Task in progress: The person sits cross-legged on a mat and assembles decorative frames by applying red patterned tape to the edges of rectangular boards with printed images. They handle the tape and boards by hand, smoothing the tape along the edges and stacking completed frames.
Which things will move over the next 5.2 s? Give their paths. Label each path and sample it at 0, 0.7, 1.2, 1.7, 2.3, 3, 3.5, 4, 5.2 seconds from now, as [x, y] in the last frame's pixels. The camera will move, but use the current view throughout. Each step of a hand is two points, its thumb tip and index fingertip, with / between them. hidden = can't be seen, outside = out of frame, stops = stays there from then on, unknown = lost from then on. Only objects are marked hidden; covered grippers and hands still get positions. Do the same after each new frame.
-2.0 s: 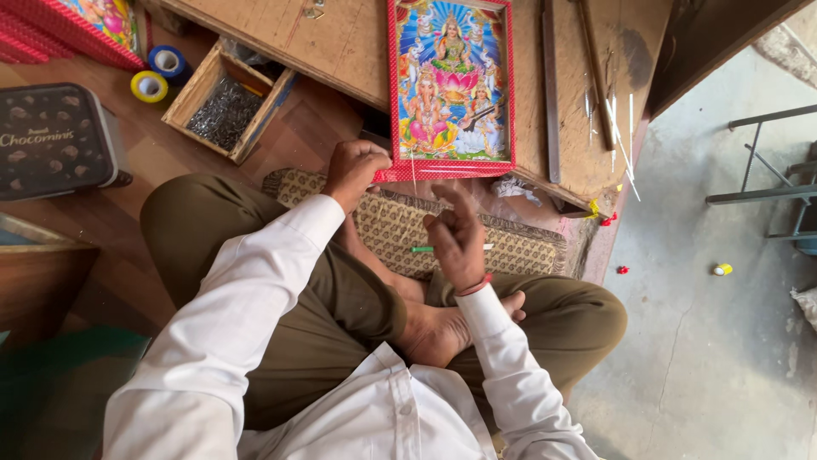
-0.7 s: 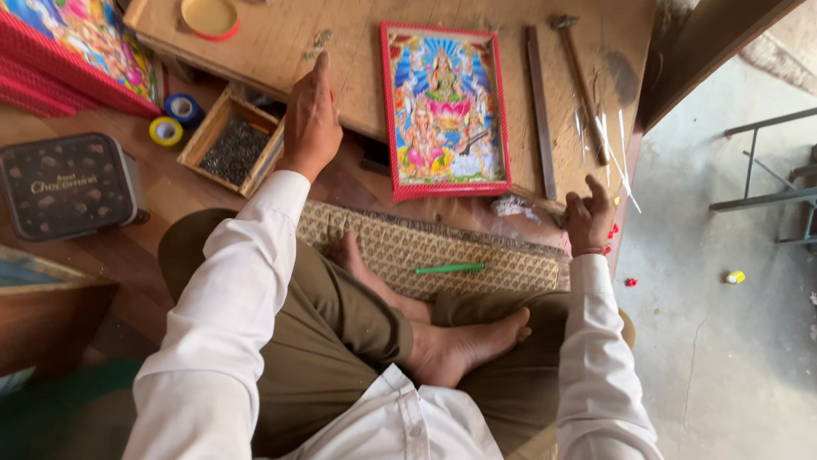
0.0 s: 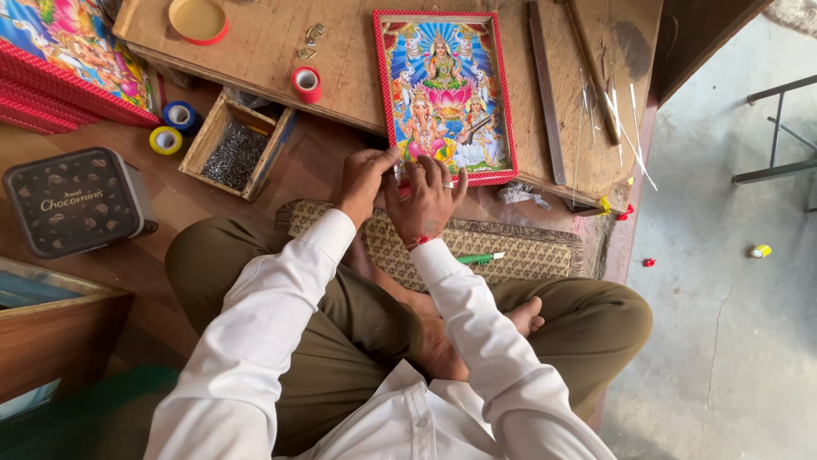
red-edged framed deity picture: [444, 97] [497, 134] [518, 133] [469, 137] [452, 171] [445, 180] [450, 179] [439, 187] [438, 185]
left hand: [396, 147]/[396, 162] [493, 203]/[499, 203] [445, 128]/[404, 98] [400, 147]/[325, 117] [395, 166]/[382, 141] [389, 147]/[385, 149] [389, 144]/[388, 157] [397, 138]/[393, 153] [429, 173]/[450, 148]
right hand: [391, 177]/[408, 160] [511, 195]/[497, 196] [604, 211]/[591, 176] [557, 157]/[555, 141] [522, 166]/[521, 155] [534, 159]/[527, 161] [538, 161]/[530, 165] [469, 188]/[472, 169] [447, 178]/[455, 163]

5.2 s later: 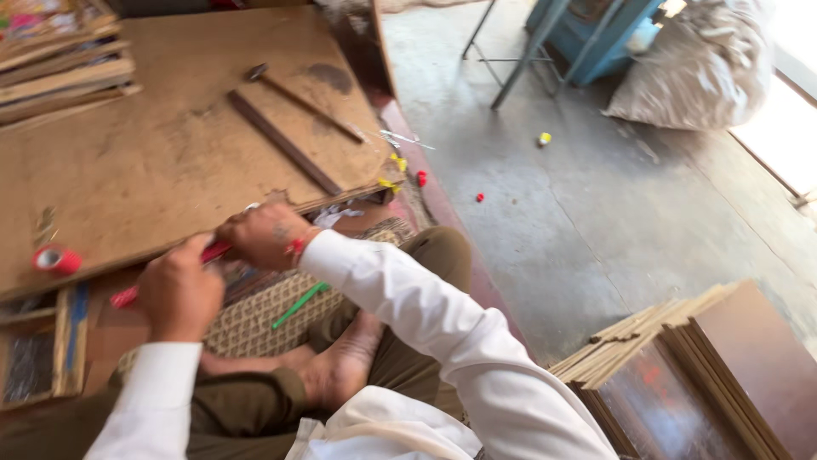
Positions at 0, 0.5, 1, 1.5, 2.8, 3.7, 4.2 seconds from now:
red-edged framed deity picture: [223, 266] [180, 279] [157, 281] [114, 308] [71, 329] [161, 282] [145, 216]
left hand: [209, 262]/[212, 233] [134, 296]/[130, 289] [92, 293]/[72, 273] [123, 260]/[129, 262] [145, 260]/[131, 247] [85, 295]/[44, 295] [124, 290]/[103, 301]
right hand: [234, 255]/[235, 240] [220, 262]/[221, 241] [203, 250]/[194, 239] [145, 284]/[140, 273] [128, 247]/[108, 235] [182, 239]/[180, 231] [190, 175]/[195, 173]

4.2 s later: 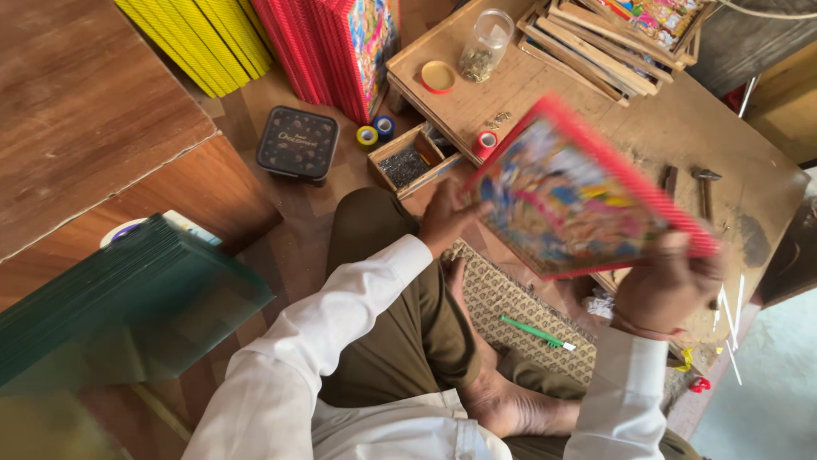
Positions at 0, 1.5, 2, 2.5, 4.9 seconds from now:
red-edged framed deity picture: [581, 198] [444, 124] [319, 6] [466, 85] [765, 188]
left hand: [493, 204]/[469, 191] [462, 170]/[456, 148] [340, 33]/[330, 29] [478, 114]/[485, 75] [581, 47]/[584, 45]
right hand: [676, 230]/[676, 230] [495, 217]/[496, 201] [452, 307]/[454, 298] [507, 305]/[503, 293] [780, 251]/[776, 242]

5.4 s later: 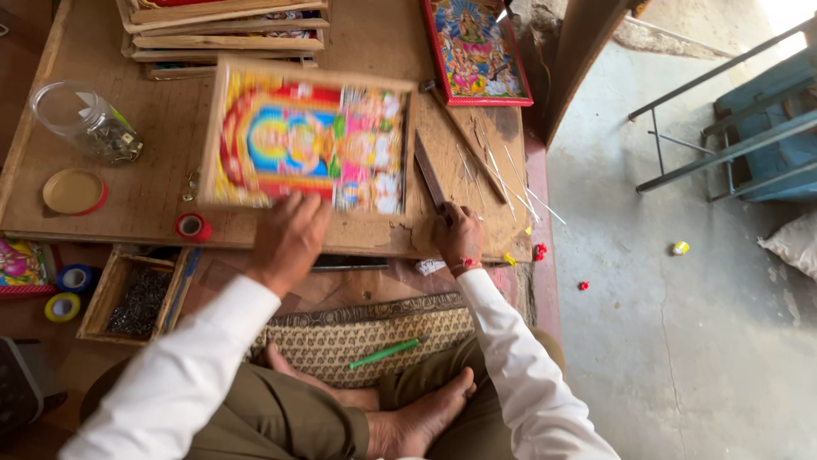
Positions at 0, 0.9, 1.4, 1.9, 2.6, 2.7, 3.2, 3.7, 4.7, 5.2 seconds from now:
wooden framed deity picture: [310, 141] [328, 219] [330, 214] [328, 211] [333, 200] [323, 200] stops
clear glass pane: hidden hidden hidden hidden hidden hidden hidden hidden outside [159, 233]
small hammer: [467, 143] [463, 134] [465, 153] [475, 175] stops
left hand: [318, 209]/[320, 213] [340, 281]/[349, 267] [350, 273]/[354, 264] [349, 274]/[350, 269] [354, 251]/[352, 238] [323, 234]/[316, 219] [165, 200]/[123, 178] [181, 397]/[147, 377] outside outside
right hand: [441, 216]/[443, 204] [461, 132]/[462, 130] [460, 146]/[461, 141] [447, 189]/[455, 175] [422, 239]/[431, 227] [405, 282]/[409, 267] [365, 310]/[363, 294] [359, 290]/[362, 287] [345, 293]/[346, 283] [373, 239]/[332, 229]

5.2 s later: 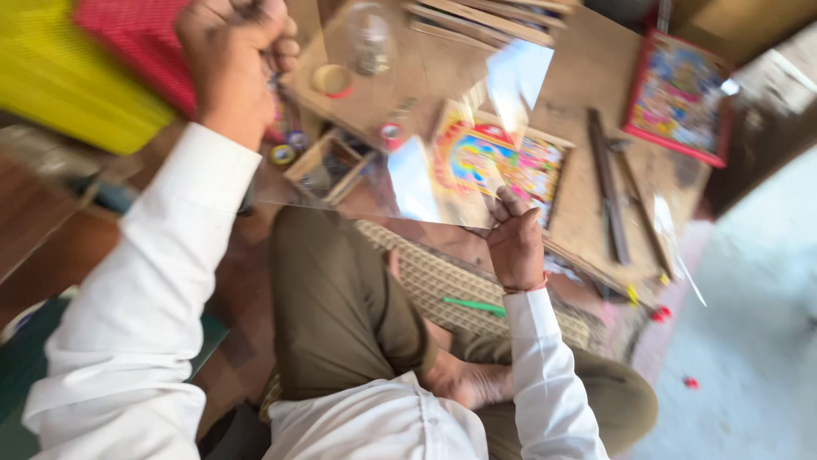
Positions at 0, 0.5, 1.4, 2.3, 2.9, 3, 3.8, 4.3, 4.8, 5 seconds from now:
red patterned tape roll: [392, 133] [392, 133] [392, 133] [392, 133] [390, 143] [392, 142] [473, 252] [429, 240] [395, 220] [397, 216]
clear glass pane: [402, 121] [489, 191] [496, 177] stops
left hand: [276, 1]/[270, 11] [437, 212]/[427, 151] [421, 215]/[424, 184] [428, 223]/[430, 196] [390, 157]/[387, 147] [389, 154]/[392, 142] [471, 279]/[461, 256] [447, 259]/[430, 249] [411, 231]/[392, 217] [413, 226]/[406, 218]
right hand: [533, 210]/[499, 190] [572, 231]/[575, 216] [535, 257]/[545, 239] [547, 251]/[558, 235] [522, 266]/[539, 255] [495, 274]/[508, 260] [486, 262]/[483, 261] [532, 259]/[532, 263] [560, 256]/[560, 259] [561, 257]/[562, 258]

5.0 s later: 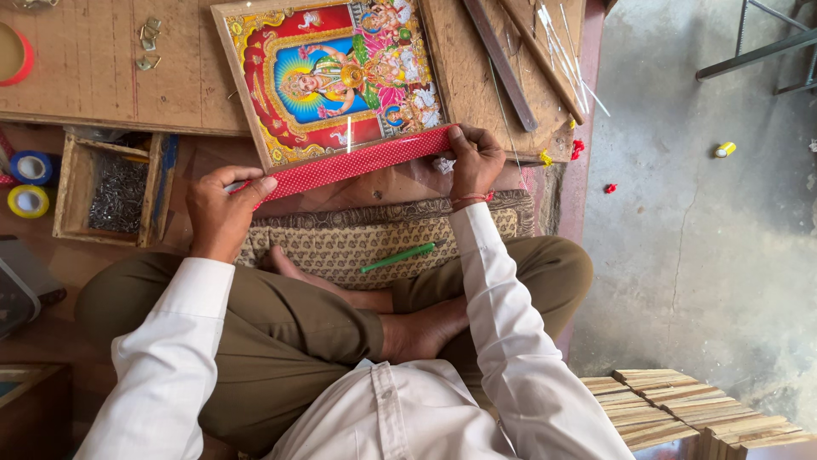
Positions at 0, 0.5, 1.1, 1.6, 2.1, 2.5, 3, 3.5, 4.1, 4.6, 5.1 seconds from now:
red patterned tape roll: [239, 190] [242, 189] [254, 185] [254, 181] [253, 180] [259, 185] [264, 186] [267, 180] [265, 185] [265, 186] [277, 170]
left hand: [272, 181]/[258, 174] [273, 178]/[259, 174] [281, 181]/[263, 172] [279, 172]/[265, 169] [278, 171]/[267, 171] [279, 169]/[271, 170] [277, 165]/[270, 168] [279, 161]/[273, 162] [277, 160]/[272, 162] [278, 166]/[271, 166] [296, 169]/[281, 142]
right hand: [456, 126]/[458, 126] [457, 125]/[458, 128] [460, 119]/[465, 126] [461, 121]/[466, 128] [460, 119]/[466, 128] [460, 120]/[477, 117] [463, 118]/[467, 112] [465, 110]/[468, 106] [302, 201]/[290, 158] [396, 168]/[426, 117] [432, 126]/[442, 116]

